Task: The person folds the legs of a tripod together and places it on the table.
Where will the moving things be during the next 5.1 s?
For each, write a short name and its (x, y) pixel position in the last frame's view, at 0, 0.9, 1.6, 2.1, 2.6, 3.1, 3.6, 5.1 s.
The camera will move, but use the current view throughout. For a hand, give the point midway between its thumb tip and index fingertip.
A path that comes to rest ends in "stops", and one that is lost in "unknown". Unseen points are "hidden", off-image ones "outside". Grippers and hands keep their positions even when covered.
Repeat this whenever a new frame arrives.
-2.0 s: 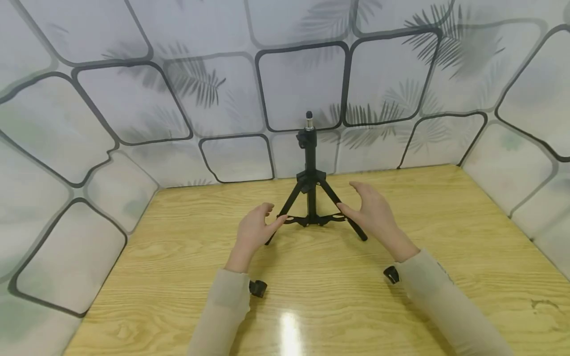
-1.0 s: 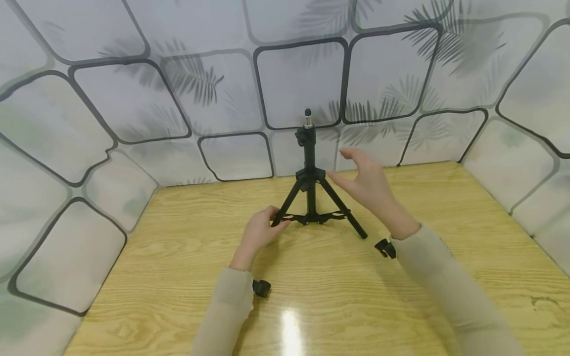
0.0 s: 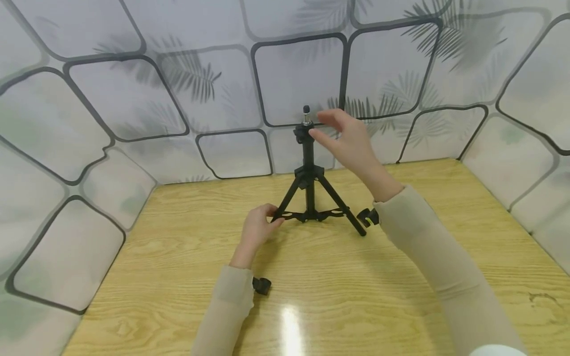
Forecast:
left hand: (281, 215) (281, 215) (282, 213) (283, 212) (284, 211) (286, 208) (288, 206) (289, 203)

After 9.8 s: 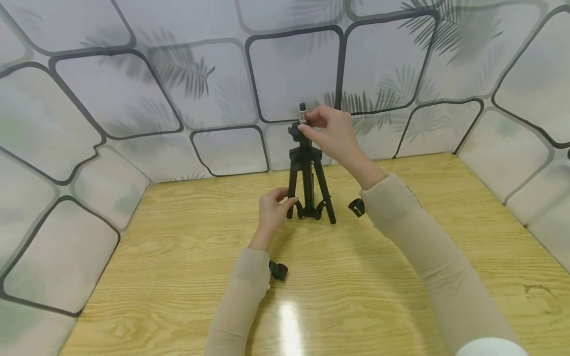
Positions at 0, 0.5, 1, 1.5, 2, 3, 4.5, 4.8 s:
right hand: (302, 126) (302, 125) (302, 125) (302, 125) (303, 126) (302, 125) (318, 175) (319, 183)

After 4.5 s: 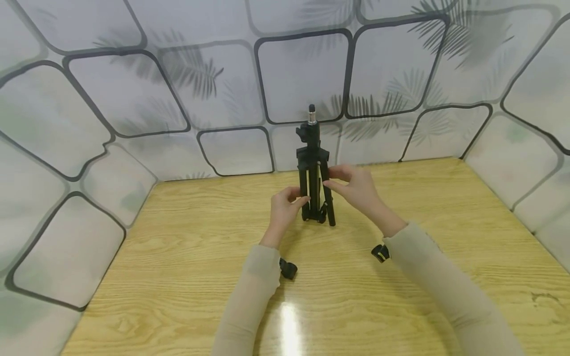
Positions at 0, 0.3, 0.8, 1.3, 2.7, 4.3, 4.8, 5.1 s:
right hand: (324, 177) (325, 185) (326, 190) (326, 189) (324, 191) (322, 190) (320, 188) (326, 182)

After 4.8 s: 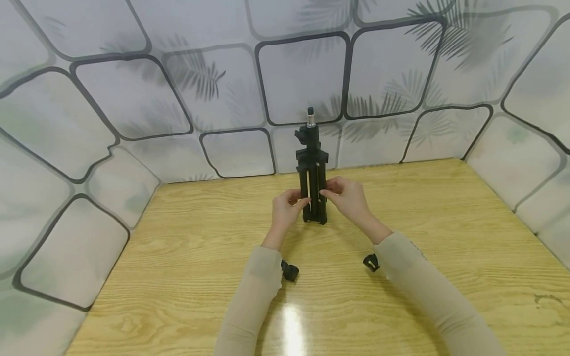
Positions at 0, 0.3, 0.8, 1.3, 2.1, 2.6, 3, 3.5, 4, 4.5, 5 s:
right hand: (321, 189) (328, 182) (327, 178) (321, 177) (322, 176) (323, 179) (327, 184) (329, 188) (327, 191) stops

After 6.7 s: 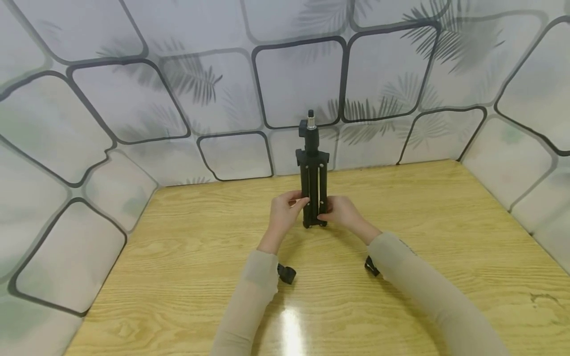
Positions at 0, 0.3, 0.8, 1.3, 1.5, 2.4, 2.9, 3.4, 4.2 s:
black folding tripod: (313, 173) (313, 173) (314, 173) (314, 173) (314, 174) (305, 187) (303, 195) (304, 202) hidden
left hand: (307, 194) (301, 175) (304, 135) (314, 119) (314, 120) (257, 159) (249, 183) (250, 203) unknown
right hand: (319, 213) (320, 213) (320, 216) (322, 220) (322, 220) (346, 206) (353, 201) (355, 198) unknown

